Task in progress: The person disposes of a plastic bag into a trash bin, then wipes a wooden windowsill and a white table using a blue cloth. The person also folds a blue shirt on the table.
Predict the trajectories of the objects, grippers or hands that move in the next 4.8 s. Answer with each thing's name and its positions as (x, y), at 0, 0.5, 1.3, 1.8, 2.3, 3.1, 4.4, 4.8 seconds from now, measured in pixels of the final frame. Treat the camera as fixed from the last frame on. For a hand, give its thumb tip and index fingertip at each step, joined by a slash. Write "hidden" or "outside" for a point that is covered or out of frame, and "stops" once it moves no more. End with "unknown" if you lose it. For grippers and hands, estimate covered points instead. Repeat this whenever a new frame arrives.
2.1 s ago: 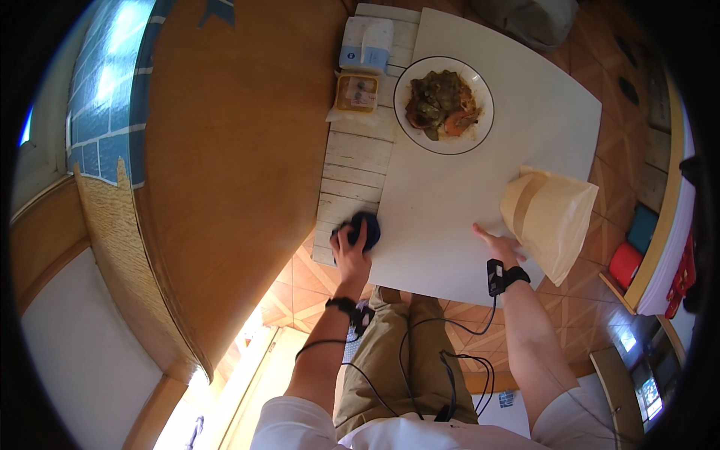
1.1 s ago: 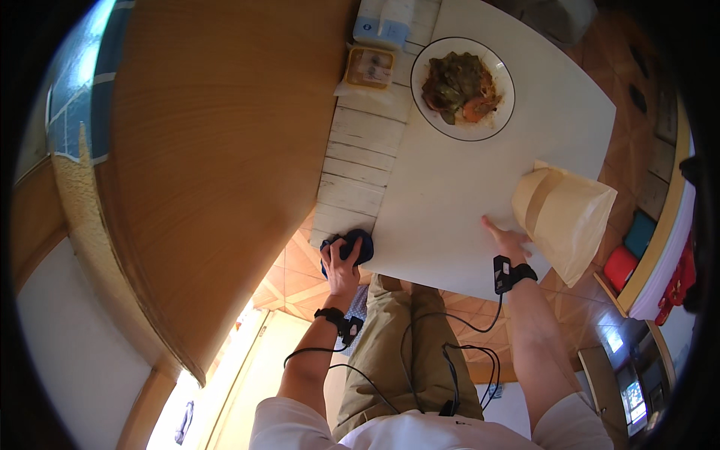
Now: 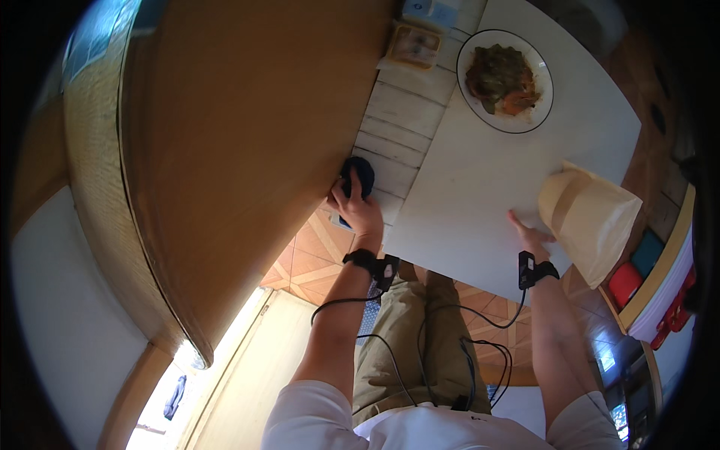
blue T-shirt: (354, 183) (354, 207) (354, 217) (387, 205) (384, 146) (398, 88) (425, 112) (430, 116)
left hand: (360, 199)/(353, 170) (370, 213)/(347, 197) (366, 225)/(345, 209) (384, 223)/(398, 201) (384, 168)/(386, 138) (408, 109)/(394, 80) (424, 128)/(437, 106) (433, 130)/(448, 106)

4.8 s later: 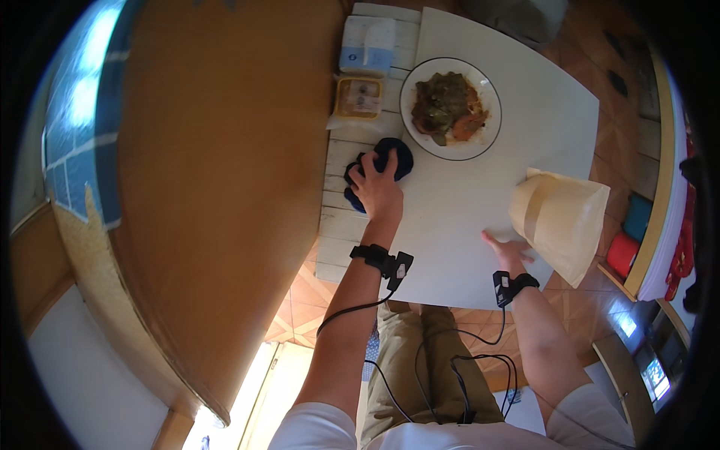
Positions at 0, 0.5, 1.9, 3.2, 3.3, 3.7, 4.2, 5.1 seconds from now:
blue T-shirt: (380, 168) (376, 159) (355, 286) (393, 190) (386, 157) (383, 198) (361, 300) (356, 153)
left hand: (386, 180)/(396, 153) (378, 175)/(392, 144) (359, 303)/(361, 276) (390, 196)/(393, 167) (387, 170)/(390, 141) (383, 214)/(382, 182) (357, 299)/(356, 285) (374, 179)/(362, 138)

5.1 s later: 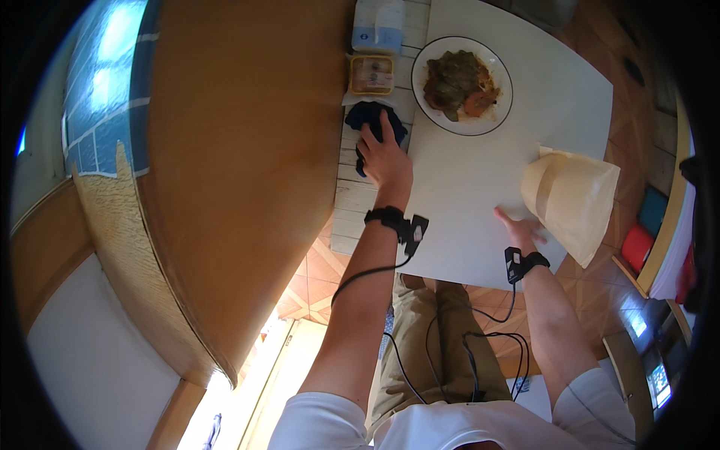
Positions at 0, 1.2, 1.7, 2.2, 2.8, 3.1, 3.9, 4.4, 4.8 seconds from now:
blue T-shirt: (375, 128) (385, 230) (416, 141) (464, 260) (546, 239) (536, 278) (497, 256) (564, 348) (588, 439)
left hand: (392, 153)/(380, 114) (388, 260)/(397, 230) (419, 180)/(435, 149) (452, 280)/(469, 269) (538, 261)/(553, 242) (525, 293)/(539, 288) (499, 287)/(505, 262) (571, 341)/(570, 329) outside/(592, 434)
right hand: (495, 208)/(543, 224) (507, 209)/(549, 230) (500, 206)/(544, 221) (503, 205)/(540, 221) (523, 320)/(525, 318) (512, 335)/(513, 332) (512, 345)/(511, 340) (540, 373)/(538, 367) (595, 434)/(602, 415)

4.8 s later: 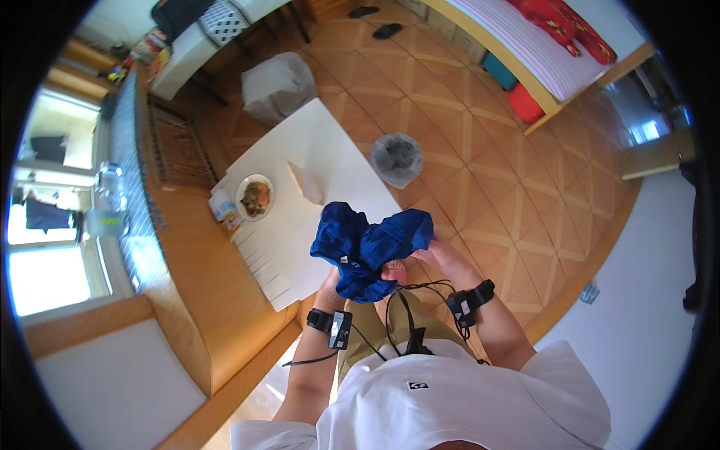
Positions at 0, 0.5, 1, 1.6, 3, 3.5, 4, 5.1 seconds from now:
blue T-shirt: (366, 245) (350, 294) (295, 329) (242, 401) (282, 305) (268, 263) (308, 251) (308, 251)
left hand: (351, 250)/(371, 239) (322, 319)/(318, 284) (307, 331)/(299, 283) (210, 306)/(237, 304) (223, 322)/(235, 333) (228, 283)/(232, 292) (285, 282)/(284, 287) (284, 278)/(274, 274)
right hand: (414, 234)/(402, 220) (464, 219)/(430, 225) (393, 329)/(390, 272) (213, 390)/(208, 364) (340, 281)/(340, 265) (320, 232)/(307, 228) (348, 256)/(340, 250) (341, 245)/(344, 241)

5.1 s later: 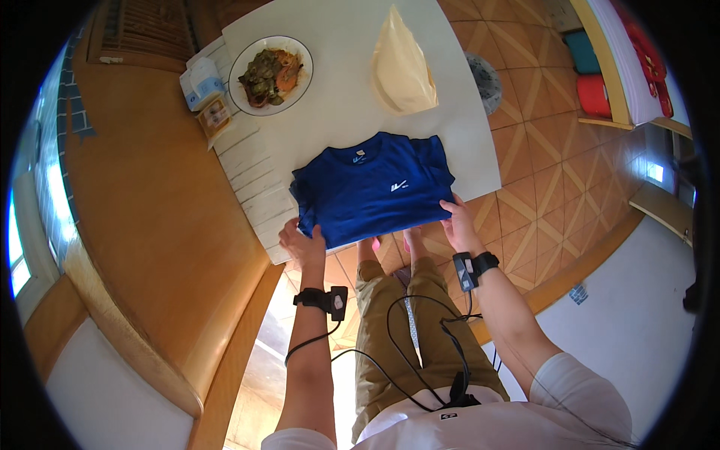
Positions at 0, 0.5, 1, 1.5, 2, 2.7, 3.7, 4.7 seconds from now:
blue T-shirt: (372, 189) (387, 239) (442, 291) (440, 270) (361, 212) (342, 189) (344, 192) (341, 182)
left hand: (313, 228)/(295, 219) (372, 259)/(409, 182) (407, 332)/(449, 251) (401, 316)/(414, 296) (263, 307)/(242, 277) (351, 267)/(342, 260) (337, 255)/(335, 258) (322, 204)/(313, 209)
right hand: (441, 198)/(440, 188) (443, 285)/(431, 285) (478, 353)/(467, 371) (495, 355)/(470, 365) (514, 225)/(494, 210) (413, 241)/(402, 238) (395, 219)/(405, 219) (361, 164)/(372, 151)

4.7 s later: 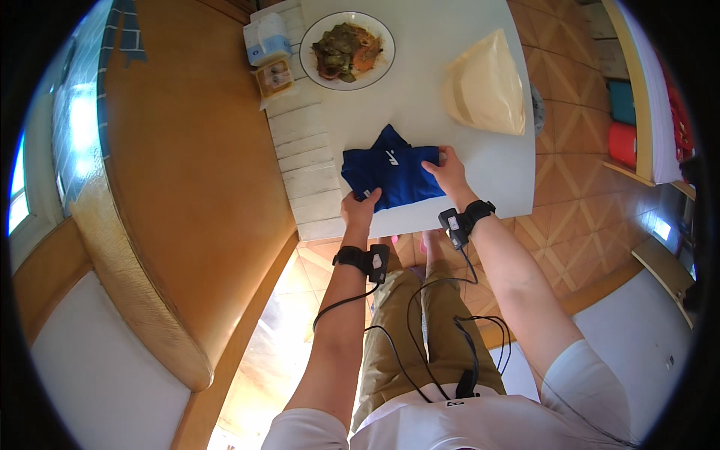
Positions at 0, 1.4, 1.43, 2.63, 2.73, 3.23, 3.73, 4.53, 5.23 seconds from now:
blue T-shirt: (390, 172) (300, 167) stops
white plate of food: (347, 51) (347, 51) (347, 51) (365, 161) (362, 175) (353, 246) (346, 321) (324, 343) (313, 336)
beige paper pouch: (485, 88) (485, 88) (485, 88) (485, 88) (485, 88) (485, 88) (466, 83) (255, 124) (264, 110)
left hand: (375, 191)/(363, 194) (325, 172)/(306, 154) (324, 172)/(307, 153) (361, 197)/(345, 185) (359, 212)/(342, 199) (340, 294)/(322, 272) (327, 367)/(318, 355) (305, 380)/(297, 373) (294, 373)/(287, 367)
right hand: (423, 161)/(434, 152) (444, 144)/(499, 162) (444, 144)/(499, 163) (452, 143)/(505, 158) (455, 160)/(496, 159) (551, 139)/(548, 155) (518, 116)/(529, 127) (230, 146)/(235, 142) (240, 131)/(242, 95)

